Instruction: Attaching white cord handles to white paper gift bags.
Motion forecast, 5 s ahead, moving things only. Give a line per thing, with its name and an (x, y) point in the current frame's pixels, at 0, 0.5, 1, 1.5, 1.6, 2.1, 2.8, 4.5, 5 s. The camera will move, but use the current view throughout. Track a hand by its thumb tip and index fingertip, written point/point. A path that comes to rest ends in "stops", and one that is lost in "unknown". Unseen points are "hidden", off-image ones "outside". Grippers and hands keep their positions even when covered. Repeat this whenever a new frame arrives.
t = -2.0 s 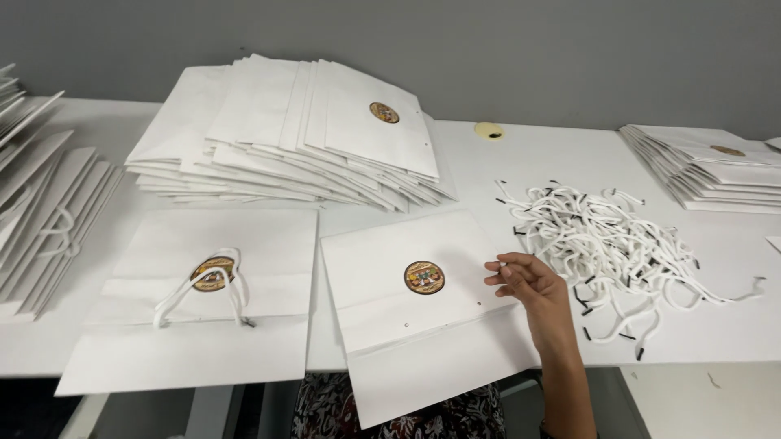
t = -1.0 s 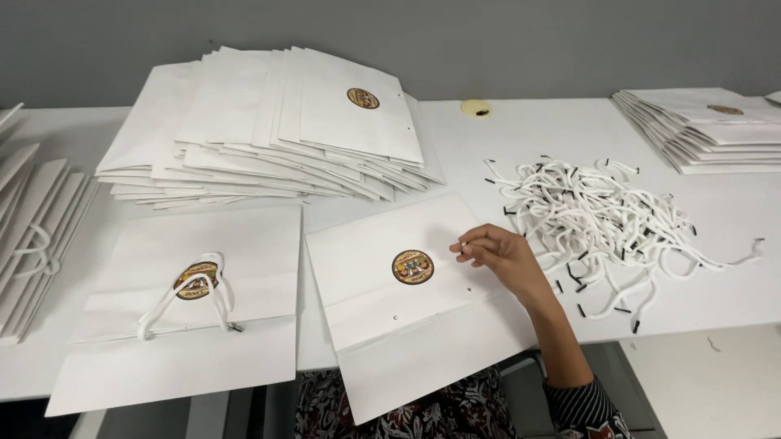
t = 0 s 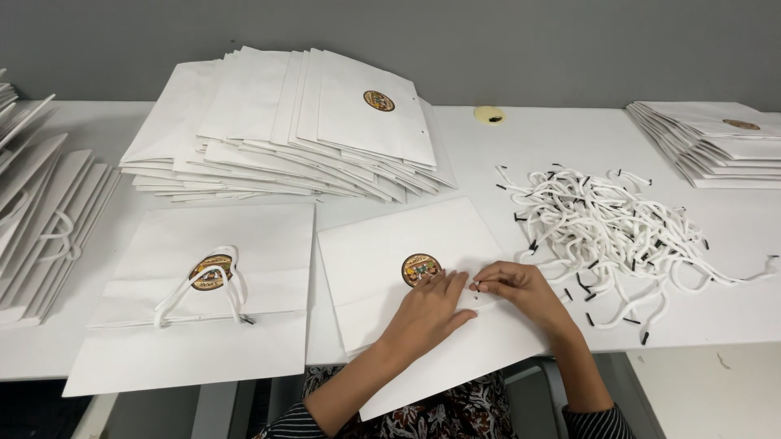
white paper gift bag with round logo: (425, 305) (429, 309) (432, 311) (433, 316) (433, 316) (436, 318) stops
white cord handle with black tips: (503, 276) (506, 274) (505, 278) (508, 285) (510, 272) (514, 273) (520, 277) hidden hidden
left hand: (473, 317)/(461, 275) (456, 306)/(458, 286) (460, 301)/(456, 296) (470, 304)/(459, 302) (470, 303)/(459, 304) (472, 304)/(461, 307) (473, 318)/(464, 296) (493, 317)/(466, 290) (463, 307)/(464, 295)
right hand: (481, 287)/(474, 283) (480, 285)/(475, 283) (479, 288)/(474, 287) (492, 305)/(486, 291) (498, 309)/(496, 296) (484, 312)/(490, 307) (543, 298)/(538, 278) unknown

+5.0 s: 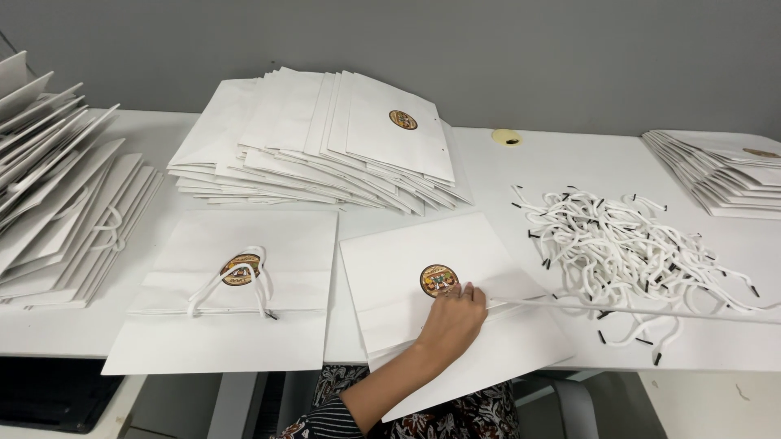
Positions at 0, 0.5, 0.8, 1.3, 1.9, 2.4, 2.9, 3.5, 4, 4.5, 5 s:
white cord handle with black tips: hidden (609, 264) (570, 290) (558, 269) (518, 294) (502, 302) (504, 299) (499, 290) (488, 293) (491, 298) (478, 296)
left hand: (468, 306)/(469, 295) (490, 307)/(469, 294) (497, 308)/(478, 286) (525, 326)/(532, 311) (512, 416)/(536, 397) (423, 338)/(401, 304) (421, 333)/(401, 311) (406, 323)/(413, 294) (406, 327)/(414, 306) (415, 326)/(417, 310) (414, 320)/(414, 303)

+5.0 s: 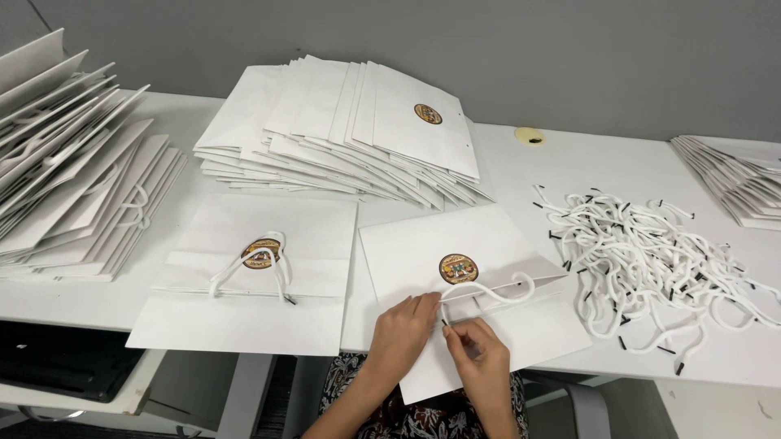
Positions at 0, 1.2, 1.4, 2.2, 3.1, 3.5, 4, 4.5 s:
white paper gift bag with round logo: (465, 301) (471, 306) (471, 307) (469, 299) (471, 300) (503, 243) (489, 307) (478, 312)
white cord handle with black tips: (498, 295) (515, 296) (497, 256) (476, 260) (491, 254) (448, 185) (468, 254) (446, 231)
left hand: (433, 314)/(434, 297) (445, 326)/(440, 306) (443, 318)/(438, 306) (443, 318)/(437, 300) (438, 283)/(421, 279) (411, 271)/(408, 255) (441, 294)/(432, 294) (427, 280)/(417, 275)
right hand: (448, 332)/(448, 335) (530, 304)/(521, 280) (514, 301)/(517, 267) (491, 345)/(487, 320) (622, 334)/(619, 322) (581, 358)/(575, 316) (547, 340)/(598, 322) (471, 338)/(480, 290)

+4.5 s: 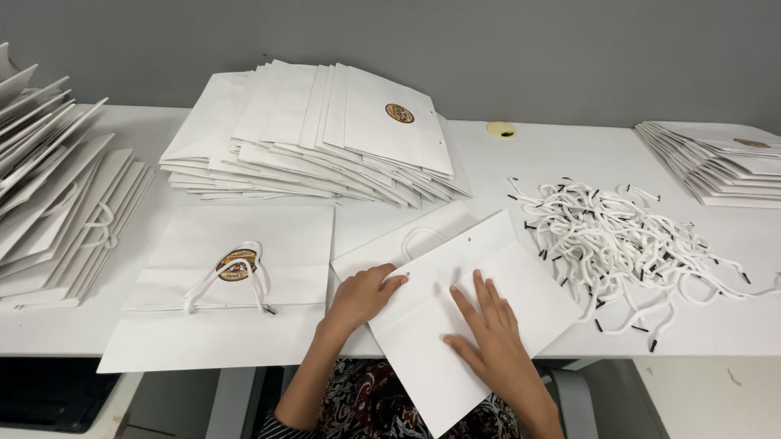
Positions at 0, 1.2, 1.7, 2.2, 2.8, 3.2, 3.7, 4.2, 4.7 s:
white paper gift bag with round logo: (456, 307) (446, 282) (452, 289) stops
white cord handle with black tips: hidden (562, 289) (563, 287) (561, 291) (625, 280) (559, 268) (493, 261) (481, 262) (479, 261)
left hand: (405, 278)/(395, 274) (410, 260)/(430, 222) (409, 262)/(425, 227) (431, 257)/(432, 224) (439, 249)/(469, 220) (451, 246)/(471, 224) (468, 246)/(468, 229) stops
right hand: (449, 333)/(457, 285) (559, 281)/(555, 272) (559, 281)/(557, 279) (556, 290)/(558, 287) (659, 254)/(661, 251) (571, 248)/(570, 242) (499, 237)/(493, 229) (487, 242)/(489, 236) (483, 244)/(488, 242)

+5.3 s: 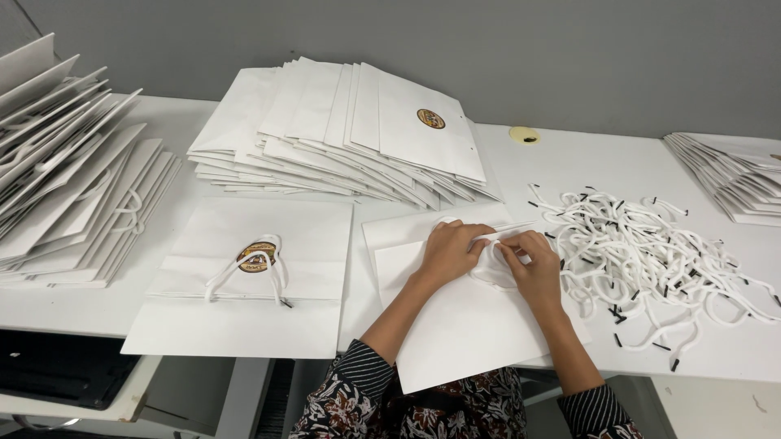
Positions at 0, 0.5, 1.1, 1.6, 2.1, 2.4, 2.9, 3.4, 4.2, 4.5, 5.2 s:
white cord handle with black tips: (495, 266) (492, 266) (491, 265) (492, 261) (535, 252) (553, 270) (515, 272) (590, 295) (485, 251) (480, 265) (447, 285)
left hand: (486, 244)/(493, 234) (489, 239)/(498, 231) (490, 227)/(483, 220) (480, 217)/(474, 208) (488, 245)/(491, 228) (485, 245)/(490, 231) (482, 242)/(485, 228) (483, 243)/(485, 229) (477, 258)/(473, 239) (446, 240)/(435, 234) (410, 244)/(428, 234)
right hand: (499, 247)/(504, 246) (498, 249)/(506, 242) (496, 251)/(499, 244) (492, 253)/(499, 250) (548, 238)/(536, 242) (578, 284)/(561, 293) (526, 291)/(525, 275) (703, 361)/(686, 357) (490, 211)/(483, 200) (494, 216)/(483, 203) (436, 249)/(426, 244)

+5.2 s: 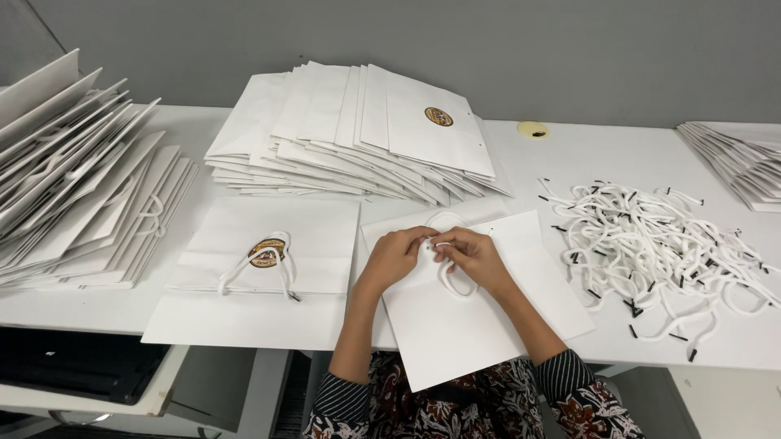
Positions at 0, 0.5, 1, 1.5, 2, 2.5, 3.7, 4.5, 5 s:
white cord handle with black tips: (455, 283) (454, 282) (488, 248) (477, 241) (459, 258) (453, 260) (465, 307) stops
left hand: (417, 243)/(435, 233) (422, 233)/(426, 235) (426, 231)/(425, 239) (431, 233)/(424, 250) (423, 237)/(428, 236) (420, 230)/(423, 233) (436, 262)/(440, 243) (432, 256)/(442, 257) (433, 256)/(442, 257)
right hand: (443, 247)/(433, 243) (439, 255)/(438, 254) (431, 261)/(435, 258) (431, 258)/(435, 244) (444, 253)/(444, 250) (432, 263)/(440, 259) (448, 263)/(451, 263) (458, 286)/(453, 278) (455, 288)/(452, 282)

